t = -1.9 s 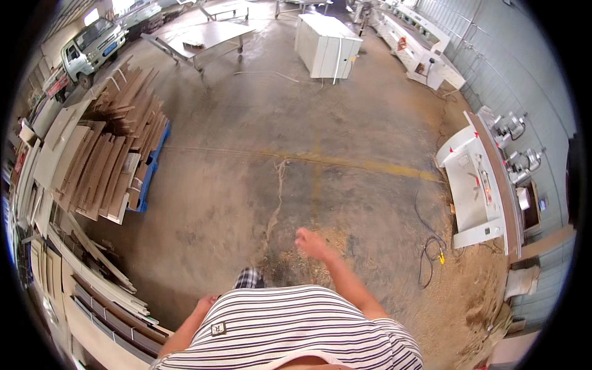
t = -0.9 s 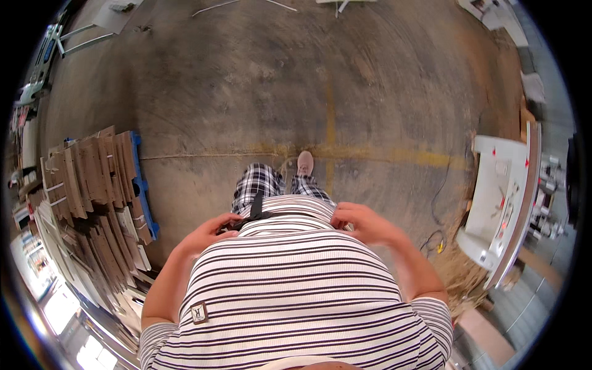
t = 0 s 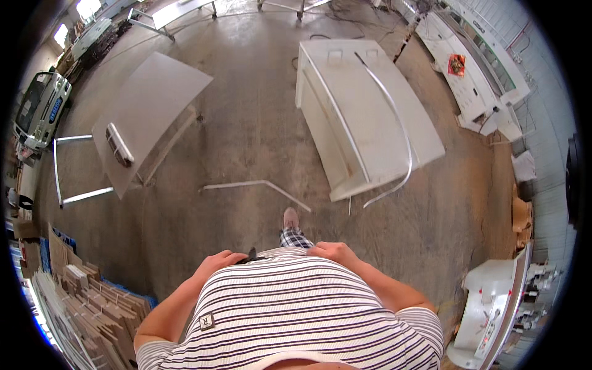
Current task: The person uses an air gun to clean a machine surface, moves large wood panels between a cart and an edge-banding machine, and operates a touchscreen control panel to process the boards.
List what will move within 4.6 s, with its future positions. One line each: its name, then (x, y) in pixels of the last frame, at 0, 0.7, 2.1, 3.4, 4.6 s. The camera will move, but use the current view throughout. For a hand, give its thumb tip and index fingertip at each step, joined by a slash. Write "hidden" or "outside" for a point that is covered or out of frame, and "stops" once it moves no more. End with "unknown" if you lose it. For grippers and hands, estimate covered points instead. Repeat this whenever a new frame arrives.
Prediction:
right hand: (312, 265)/(313, 258) (281, 73)/(281, 74) outside outside (420, 1)/(421, 3)

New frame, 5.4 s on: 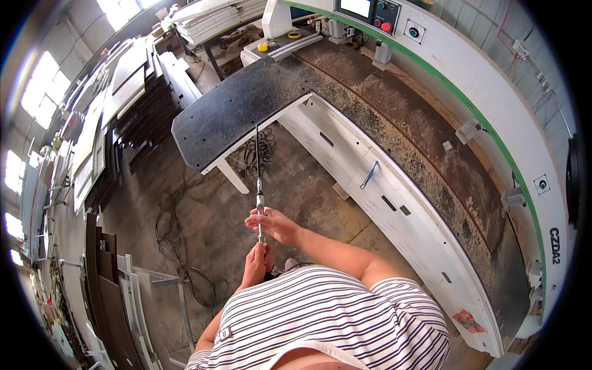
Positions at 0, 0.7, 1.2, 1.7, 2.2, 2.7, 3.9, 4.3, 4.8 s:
metal air gun with hose: (260, 198) (289, 191) (326, 219) (404, 270) (372, 232) (281, 176) (446, 313) (436, 250) (417, 245)
left hand: (259, 242)/(271, 249) (265, 227)/(275, 242) (288, 242)/(290, 261) (301, 263)/(296, 268) (266, 243)/(263, 245) (251, 264)/(250, 266) (287, 255)/(285, 253) (280, 242)/(276, 239) (266, 249)/(265, 247)
right hand: (257, 212)/(254, 212) (274, 198)/(275, 204) (310, 217)/(307, 221) (393, 260)/(389, 264) (363, 234)/(359, 242) (281, 185)/(282, 196) (446, 303)/(438, 305) (435, 243)/(426, 246) (404, 233)/(396, 240)

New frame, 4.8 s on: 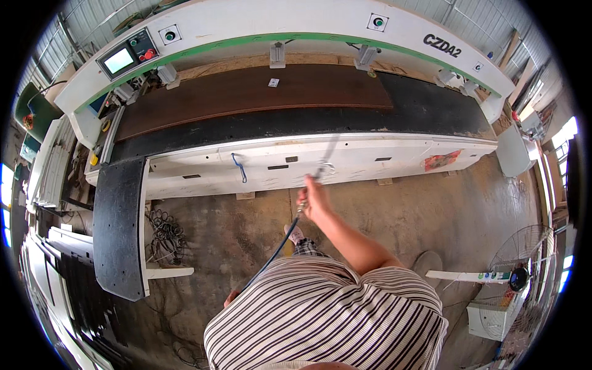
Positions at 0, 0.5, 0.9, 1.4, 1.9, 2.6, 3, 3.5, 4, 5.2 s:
metal air gun with hose: (319, 173) (315, 190) (185, 200) (158, 232) (219, 205) (273, 176) (261, 181) (242, 167) (242, 167) hidden
long dark brown wood panel: (252, 90) (252, 90) (252, 90) (252, 90) (252, 90) (252, 90) (252, 90) (252, 90) (233, 115) (262, 165)
left hand: (242, 295)/(241, 294) (240, 291)/(238, 289) (245, 303)/(243, 301) (253, 315)/(252, 315) (245, 310)/(244, 311) (222, 274)/(219, 274) (223, 277)/(224, 280) (197, 224)/(200, 228) (213, 170)/(218, 174) (192, 179)/(207, 184)
right hand: (300, 178)/(300, 188) (307, 193)/(309, 204) (189, 205)/(199, 212) (164, 229)/(178, 232) (221, 205)/(231, 215) (265, 169)/(265, 174) (255, 181)/(257, 183) (237, 127)/(237, 134) (243, 87)/(249, 70) (266, 118)/(285, 125)

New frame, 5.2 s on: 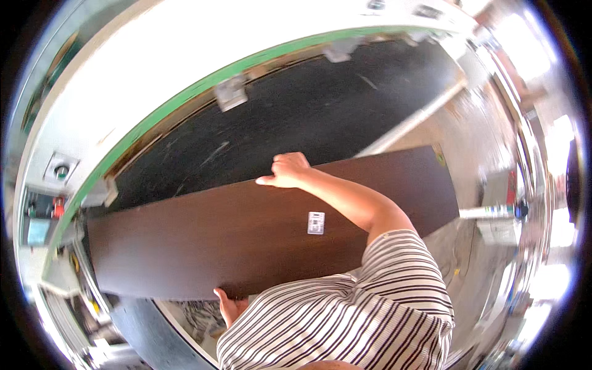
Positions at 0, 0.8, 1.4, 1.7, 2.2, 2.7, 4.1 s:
long dark brown wood panel: (273, 227) (350, 215) (424, 292) (441, 307) (465, 299) (484, 294) (510, 271)
left hand: (214, 290)/(229, 280) (236, 212)/(248, 214) (358, 263)/(353, 261) (399, 273)/(391, 271) (442, 251)/(435, 250) (477, 253)/(472, 252) (493, 266)/(490, 264)
right hand: (259, 183)/(283, 176) (301, 179)/(321, 181) (442, 341)/(455, 328) (459, 343)/(465, 337) (486, 307)/(488, 306) (499, 293)/(501, 292) (523, 271)/(524, 270)

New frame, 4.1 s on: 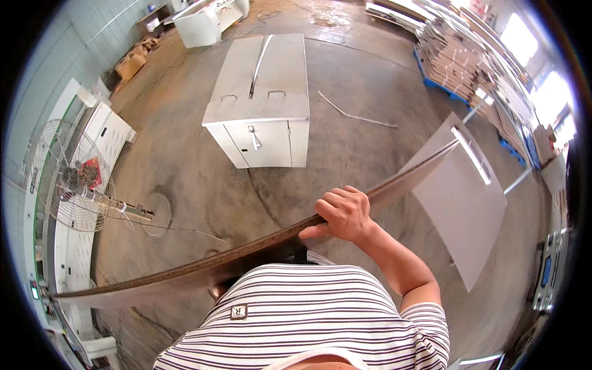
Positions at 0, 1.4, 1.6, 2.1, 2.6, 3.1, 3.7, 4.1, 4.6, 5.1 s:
long dark brown wood panel: (273, 254) (280, 85) (276, 81) (281, 73) stops
left hand: (222, 263)/(229, 256) (252, 109)/(255, 117) (261, 96)/(254, 101) (307, 114)/(301, 121) (327, 166)/(324, 172) (310, 255)/(309, 253) (317, 360)/(312, 356) outside outside outside
right hand: (298, 237)/(332, 217) (304, 60)/(315, 67) (290, 59)/(301, 66) (283, 88)/(272, 78) (281, 84)/(272, 76) (243, 175)/(242, 172) (233, 323)/(231, 321) (226, 355)/(225, 351) outside outside

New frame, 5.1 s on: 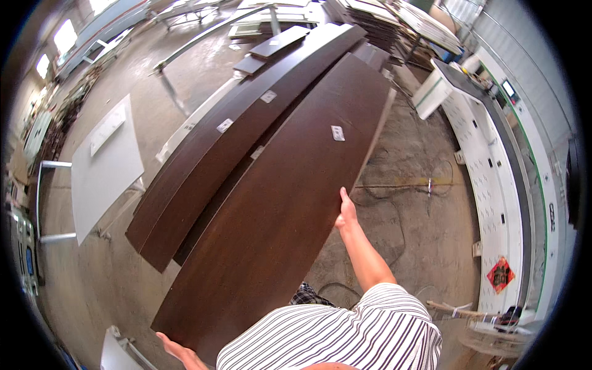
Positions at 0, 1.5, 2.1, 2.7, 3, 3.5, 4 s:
wide dark brown wood panel: (282, 194) hidden outside outside outside outside outside
left hand: (157, 332)/(166, 327) outside outside outside outside outside outside
right hand: (343, 189)/(331, 188) outside outside outside outside outside outside

